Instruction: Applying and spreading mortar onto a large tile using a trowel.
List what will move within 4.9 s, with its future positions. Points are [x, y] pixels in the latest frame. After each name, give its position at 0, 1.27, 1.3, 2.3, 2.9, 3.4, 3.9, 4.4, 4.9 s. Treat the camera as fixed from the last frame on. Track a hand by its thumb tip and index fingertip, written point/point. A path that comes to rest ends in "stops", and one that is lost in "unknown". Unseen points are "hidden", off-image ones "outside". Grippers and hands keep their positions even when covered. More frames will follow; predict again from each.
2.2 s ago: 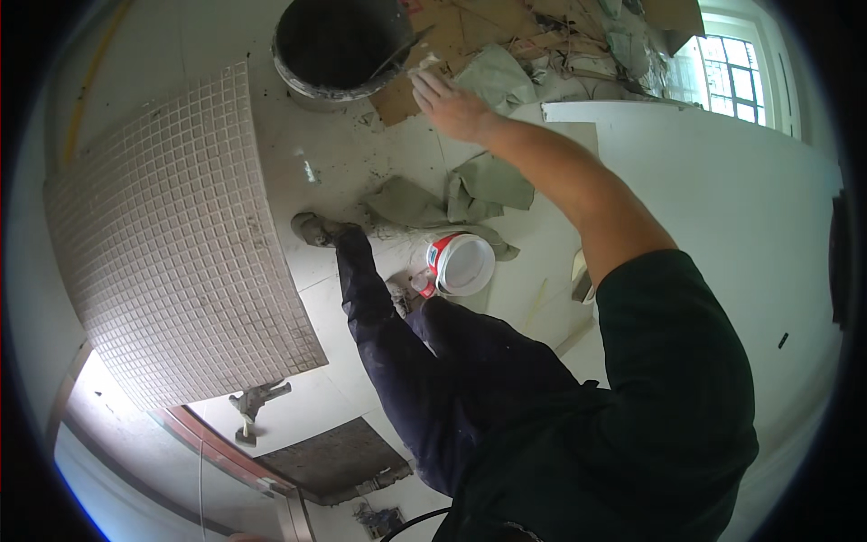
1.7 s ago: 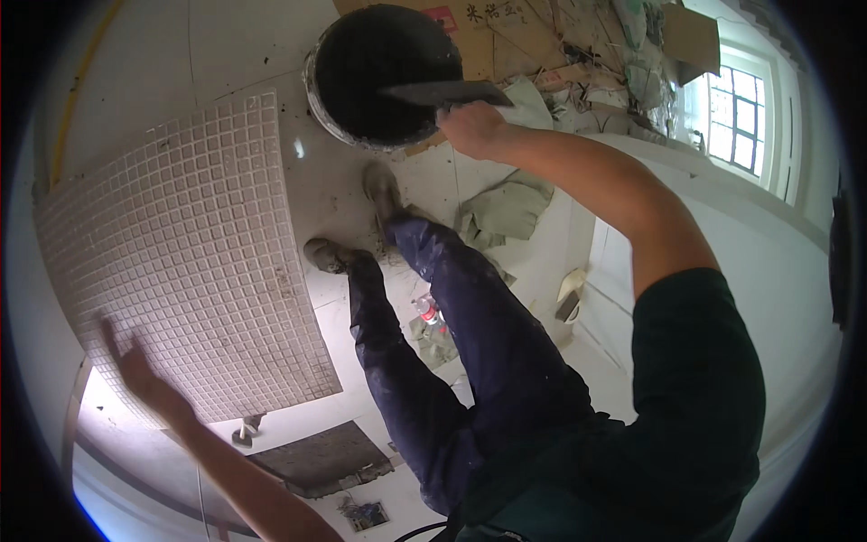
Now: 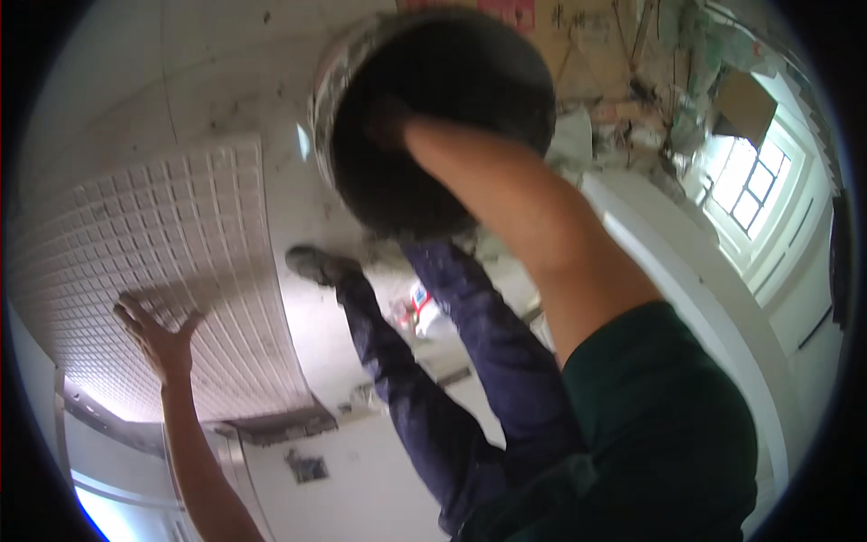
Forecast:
metal mortar trowel: hidden [460, 128] [460, 128] hidden hidden hidden hidden [446, 143] [473, 393]
left hand: [195, 313]/[122, 293] [192, 316]/[123, 301] [193, 306]/[123, 289] [191, 308]/[123, 293] [191, 319]/[121, 302] [190, 321]/[119, 303] [188, 316]/[118, 296] [191, 300]/[122, 282] [368, 401]/[322, 377]
right hand: [384, 143]/[384, 140] [416, 139]/[430, 146] [408, 124]/[421, 129] [417, 143]/[416, 142] [387, 133]/[396, 139] [381, 116]/[393, 117] [381, 123]/[386, 115] [448, 144]/[461, 134] [449, 384]/[466, 365]

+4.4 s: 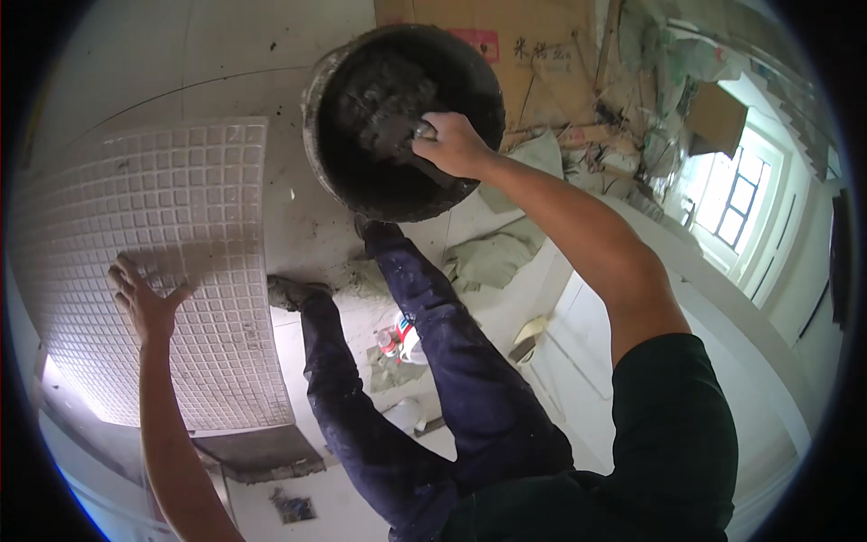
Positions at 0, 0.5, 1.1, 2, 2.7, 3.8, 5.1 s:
metal mortar trowel: [413, 140] [435, 230] [162, 322] hidden hidden [388, 115] [237, 373]
left hand: [179, 288]/[117, 255] [347, 405]/[302, 383] [357, 401]/[313, 384] [305, 140]/[312, 125] [302, 140]/[310, 171] [303, 130]/[310, 135] [356, 394]/[324, 384]
right hand: [416, 143]/[427, 136] [409, 292]/[425, 271] [195, 358]/[194, 341] [397, 104]/[401, 100] [379, 138]/[381, 140] [390, 149]/[398, 142] [260, 418]/[276, 398]

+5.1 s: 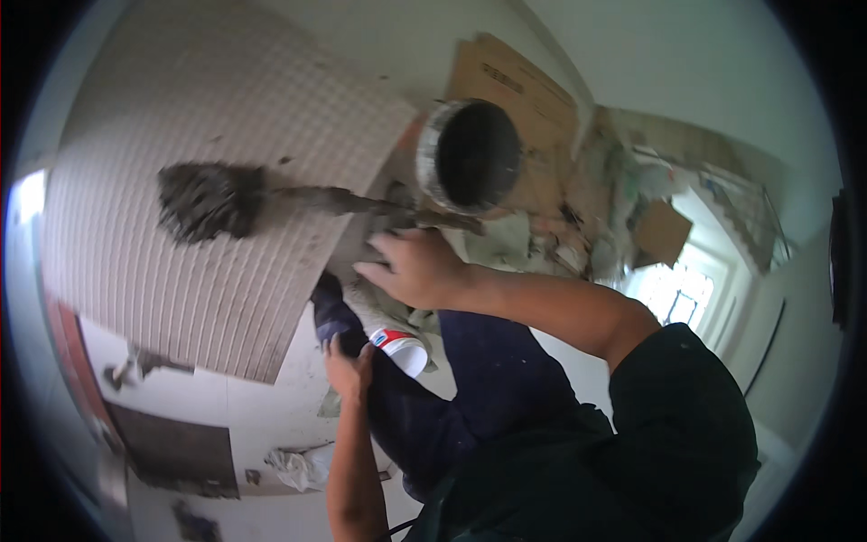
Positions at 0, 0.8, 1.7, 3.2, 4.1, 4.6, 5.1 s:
metal mortar trowel: [379, 211] hidden hidden [379, 197] [499, 183] hidden hidden
left hand: [369, 345]/[336, 332] [444, 123]/[433, 118] [431, 122]/[419, 122] [383, 347]/[337, 330] [378, 334]/[345, 315] [448, 114]/[436, 112] [438, 115]/[426, 118]
right hand: [366, 261]/[388, 250] [441, 186]/[442, 188] [423, 156]/[422, 159] [381, 232]/[371, 205] [476, 212]/[487, 216] [445, 142]/[447, 140] [398, 145]/[401, 142]

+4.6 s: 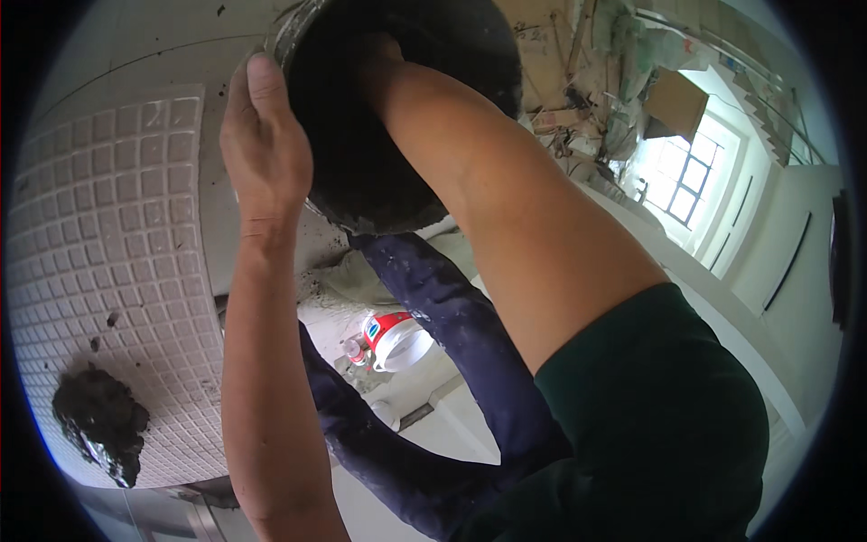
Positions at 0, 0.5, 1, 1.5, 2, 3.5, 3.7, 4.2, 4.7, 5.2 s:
metal mortar trowel: hidden hidden hidden hidden [404, 99] [376, 402] [473, 137] hidden hidden hidden
left hand: [269, 60]/[265, 57] [249, 77]/[253, 80] [239, 86]/[227, 93] [226, 89]/[230, 90] [178, 161]/[196, 135] [346, 434]/[307, 424] [319, 405]/[276, 394] [264, 72]/[268, 69] [221, 93]/[227, 95] [221, 92]/[195, 111]
right hand: [352, 69]/[357, 61] [276, 109]/[283, 98] [291, 128]/[301, 122] [320, 118]/[329, 119] [406, 127]/[417, 127] [372, 459]/[400, 435] [454, 192]/[470, 198] [368, 112]/[373, 118] [298, 131]/[300, 141] [295, 130]/[298, 124]

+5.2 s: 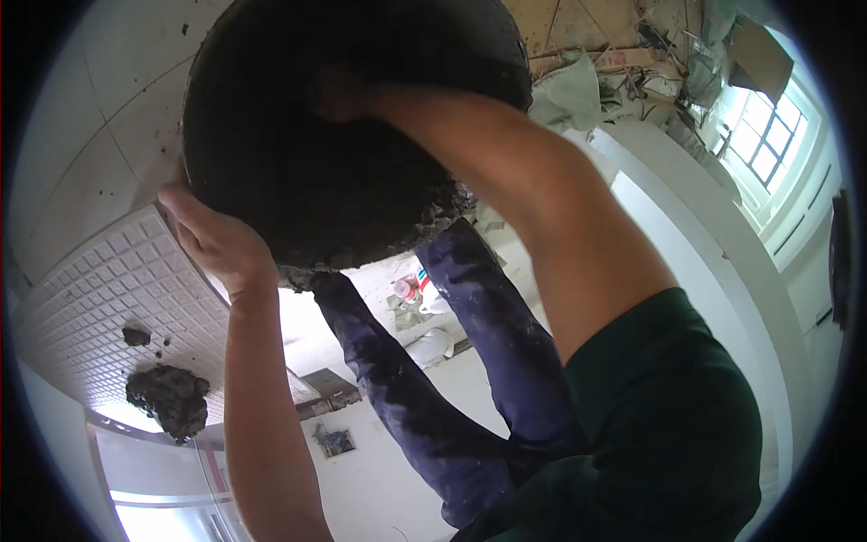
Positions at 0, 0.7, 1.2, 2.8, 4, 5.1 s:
metal mortar trowel: hidden [376, 163] [173, 394] [509, 212] [463, 185] [228, 423]
left hand: [174, 185]/[179, 163] [221, 279]/[225, 237] [396, 374]/[361, 362] [385, 378]/[353, 369] [386, 377]/[354, 369] [337, 378]/[329, 377]
right hand: [312, 103]/[317, 93] [402, 259]/[431, 227] [191, 404]/[181, 396] [500, 290]/[512, 271] [458, 250]/[468, 229] [270, 435]/[264, 424]

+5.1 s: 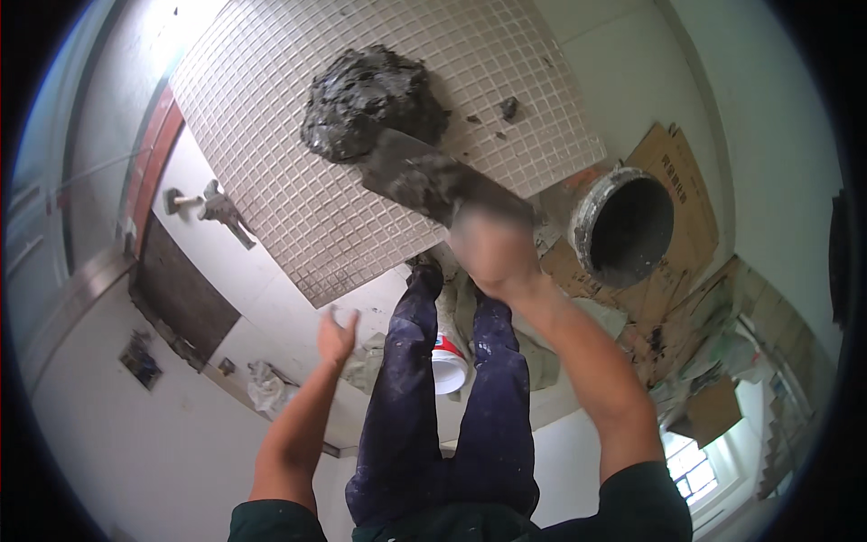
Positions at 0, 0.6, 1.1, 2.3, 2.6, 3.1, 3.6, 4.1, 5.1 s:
metal mortar trowel: [447, 186] [403, 163] [434, 213] [452, 187] [468, 187] [384, 186] [460, 36] [512, 99] [393, 38]
left hand: [358, 313]/[333, 308] [320, 271]/[323, 280] [327, 274]/[336, 281] [314, 277]/[323, 284] [313, 281]/[323, 288] [325, 265]/[334, 276] [324, 269]/[334, 278] [315, 280]/[325, 290] [254, 200]/[267, 211]
right hand: [451, 237]/[473, 228] [394, 133]/[413, 149] [436, 209]/[458, 223] [448, 172]/[478, 184] [480, 171]/[497, 191] [383, 174]/[408, 195] [454, 47]/[486, 41] [532, 113]/[550, 125] [402, 44]/[425, 42]

